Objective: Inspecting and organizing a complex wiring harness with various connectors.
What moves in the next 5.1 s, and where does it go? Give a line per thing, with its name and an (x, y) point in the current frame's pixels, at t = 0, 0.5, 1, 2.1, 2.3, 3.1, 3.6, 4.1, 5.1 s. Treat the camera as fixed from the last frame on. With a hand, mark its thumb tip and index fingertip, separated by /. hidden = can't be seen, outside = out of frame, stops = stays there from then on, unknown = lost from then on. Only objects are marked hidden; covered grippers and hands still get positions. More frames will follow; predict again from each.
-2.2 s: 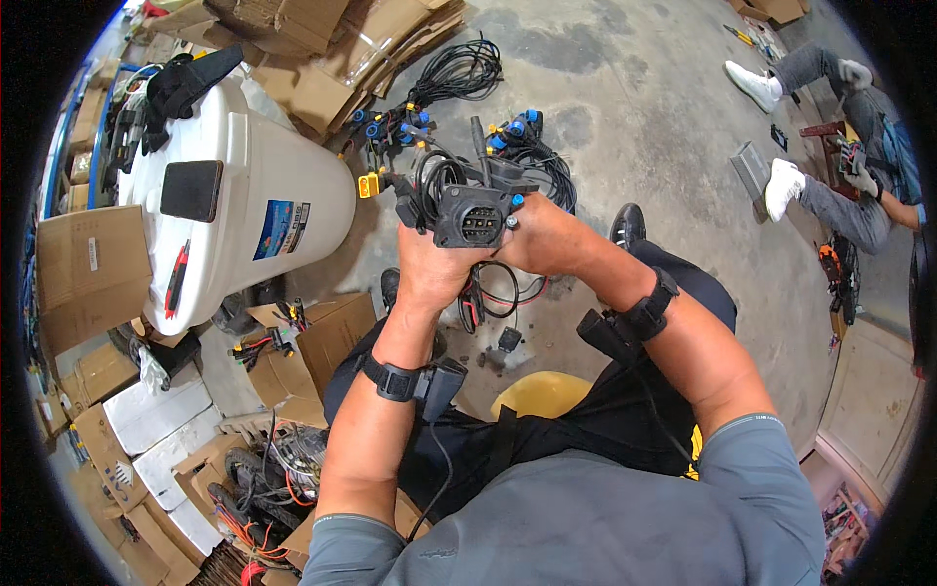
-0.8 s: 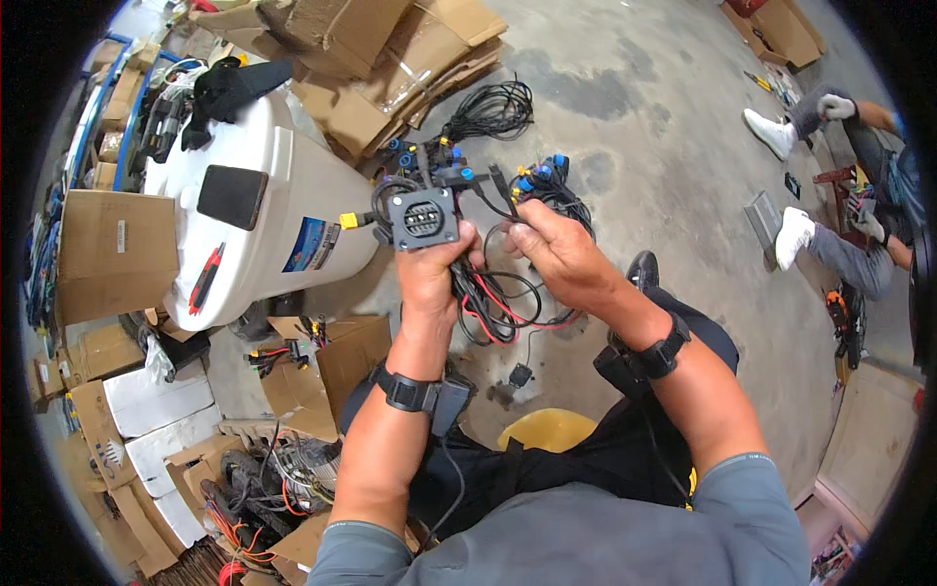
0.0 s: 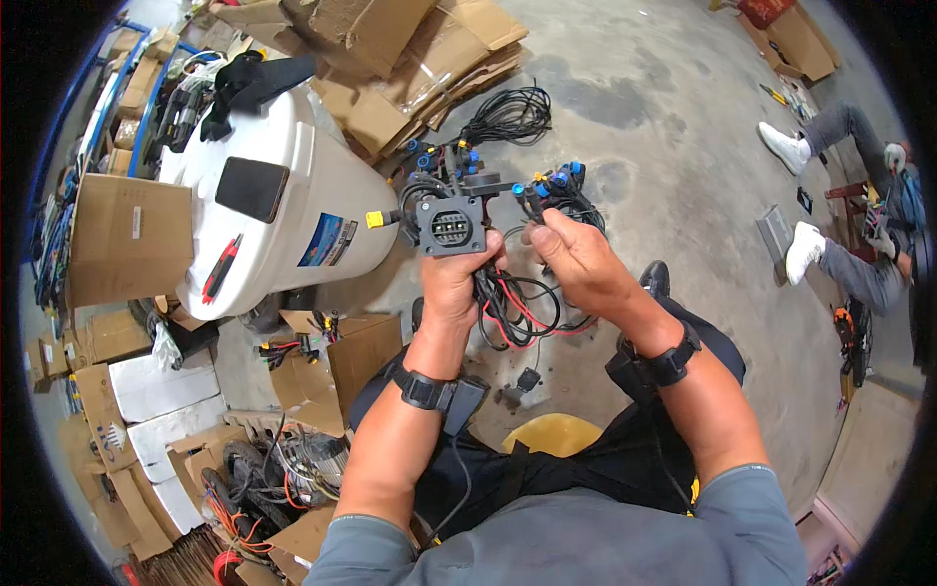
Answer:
wiring harness with square multi-pin socket: (457, 239) (479, 252) (483, 223) (395, 224) (393, 222) (440, 220) (494, 248) (473, 335) (320, 380)
left hand: (495, 235)/(486, 223) (518, 254)/(503, 233) (514, 236)/(505, 212) (428, 208)/(440, 203) (428, 206)/(439, 199) (477, 229)/(467, 210) (524, 264)/(512, 225) (520, 354)/(506, 313) (366, 361)/(370, 359)
right hand: (536, 232)/(553, 247) (535, 232)/(533, 235) (521, 209)/(509, 239) (545, 232)/(529, 204) (530, 228)/(508, 213) (527, 229)/(521, 216) (532, 239)/(530, 233) (513, 325)/(509, 314) (532, 309)/(524, 294)

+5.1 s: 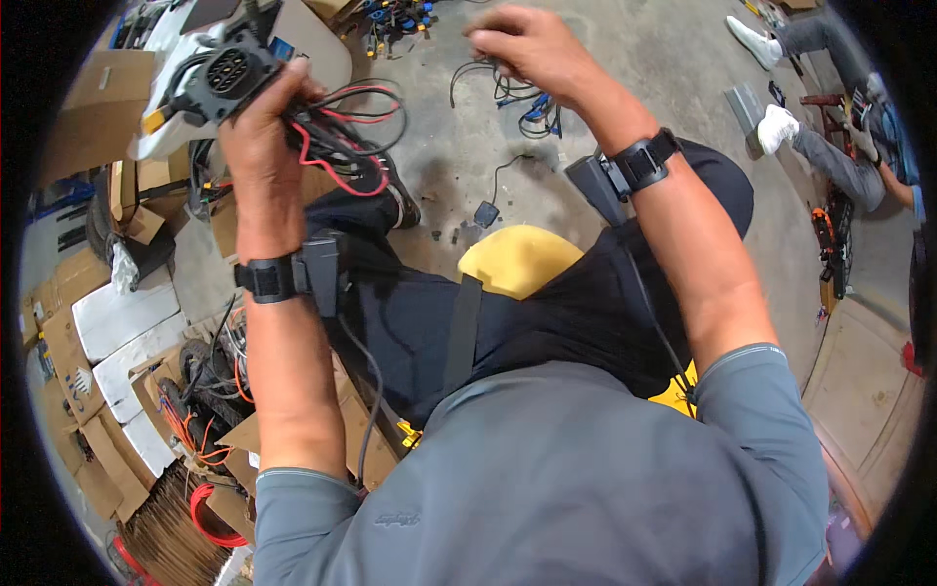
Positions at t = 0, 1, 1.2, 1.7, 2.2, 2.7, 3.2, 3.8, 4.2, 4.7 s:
wiring harness with square multi-pin socket: (249, 91) (289, 74) (301, 67) (336, 47) (384, 10) (394, 10) (397, 8) (423, 7) (427, 6) (348, 3)
small black module with short lead: (486, 214) (499, 187) (502, 145) (426, 26) outside outside outside outside outside outside
left hand: (301, 65)/(305, 70) (325, 60)/(326, 68) (333, 52)/(334, 61) (370, 34)/(370, 45) (418, 5)/(418, 11) (424, 2)/(424, 12) (435, 4)/(426, 5) (460, 12)/outside (465, 9)/outside outside
right hand: (479, 46)/(472, 44) (511, 171)/(513, 161) (499, 141)/(499, 129) (459, 13)/(460, 2) outside outside outside outside outside (476, 22)/outside

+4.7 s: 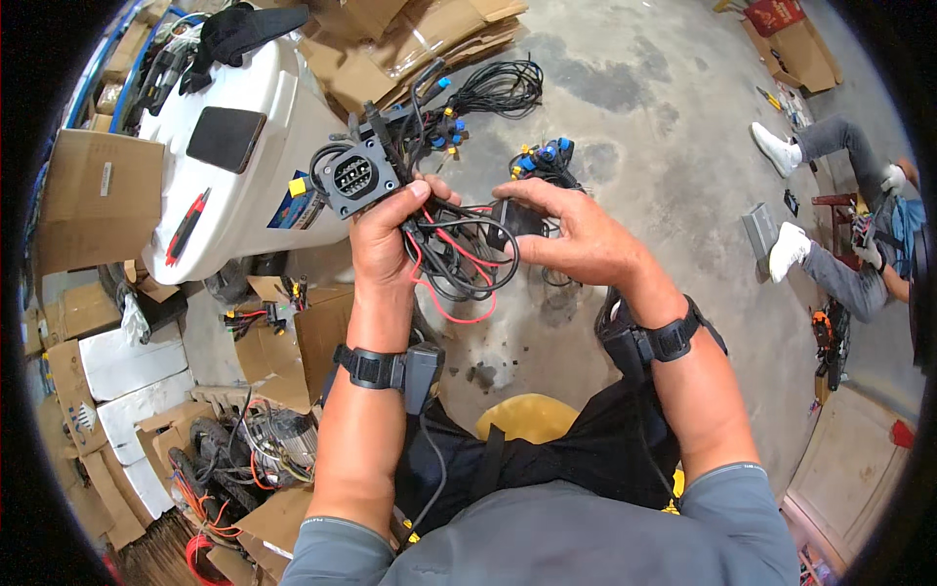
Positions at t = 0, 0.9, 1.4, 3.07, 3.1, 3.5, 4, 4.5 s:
wiring harness with square multi-pin socket: (373, 193) (399, 201) (355, 198) (322, 207) (320, 207) (330, 220) (363, 210) (392, 197)
small black module with short lead: (515, 220) (483, 239) hidden hidden hidden hidden hidden hidden
long thin black cable: hidden hidden hidden (562, 160) (595, 144) (630, 183) (545, 164) (500, 224)
left hand: (418, 188)/(422, 180) (441, 198)/(435, 199) (388, 185)/(390, 188) (350, 202)/(336, 198) (351, 203)/(336, 198) (356, 215)/(344, 211) (401, 211)/(398, 190) (440, 196)/(439, 172)
right hand: (516, 250)/(501, 197) (545, 172)/(540, 148) (570, 147)/(560, 133) (646, 233)/(621, 202) (670, 238)/(641, 200) (657, 216)/(628, 182) (581, 198)/(549, 184) (523, 248)/(495, 232)

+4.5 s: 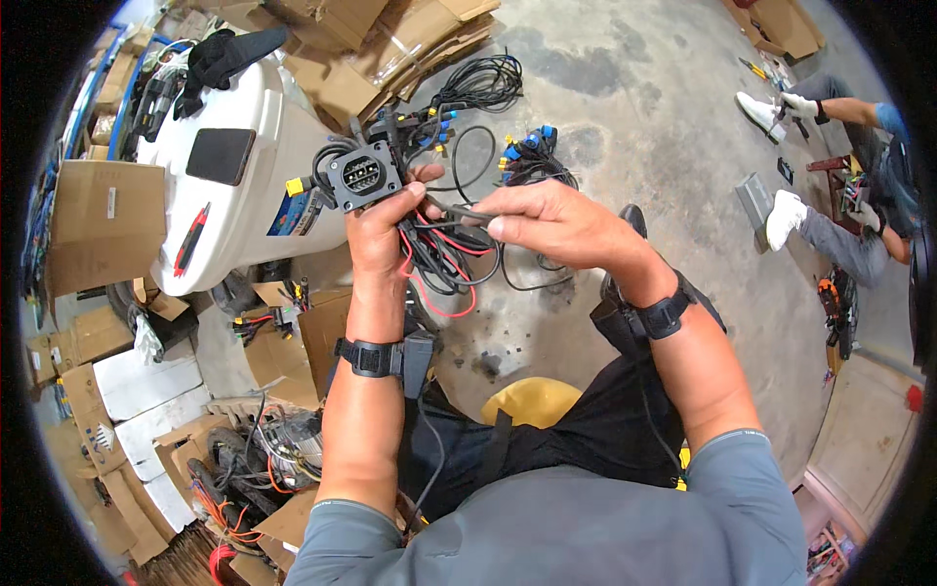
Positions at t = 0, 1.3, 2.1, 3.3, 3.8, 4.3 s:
wiring harness with square multi-pin socket: (375, 193) (272, 261) (300, 226) (410, 204) (431, 200) (450, 234)
long thin black cable: (476, 208) (474, 165) (455, 130) (474, 192) (471, 216) (488, 264)
left hand: (418, 188)/(417, 166) (305, 245)/(302, 230) (326, 225)/(317, 218) (443, 209)/(437, 184) (449, 220)/(444, 216) (448, 257)/(444, 238)
right hand: (497, 227)/(472, 216) (667, 139)/(671, 131) (677, 155)/(664, 142) (484, 197)/(487, 190) (479, 225)/(484, 215) (502, 272)/(502, 263)

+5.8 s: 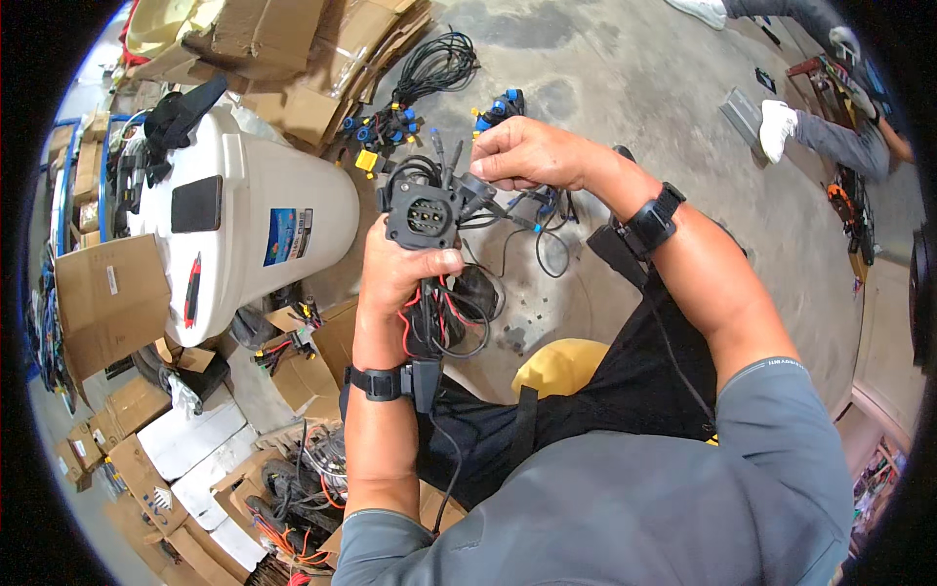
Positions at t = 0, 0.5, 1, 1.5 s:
wiring harness with square multi-pin socket: (427, 234) (388, 214) (393, 195) (426, 187)
small black module with short lead: (476, 290) (470, 275) (464, 254) (483, 252)
long thin black cable: (527, 234) (534, 234) (513, 257) (529, 252)
left hand: (460, 257)/(446, 228) (403, 229)/(417, 194) (429, 216)/(417, 196) (455, 211)/(443, 191)
right hand: (471, 171)/(484, 183) (465, 200)/(471, 202) (456, 211)/(457, 223) (460, 203)/(463, 215)

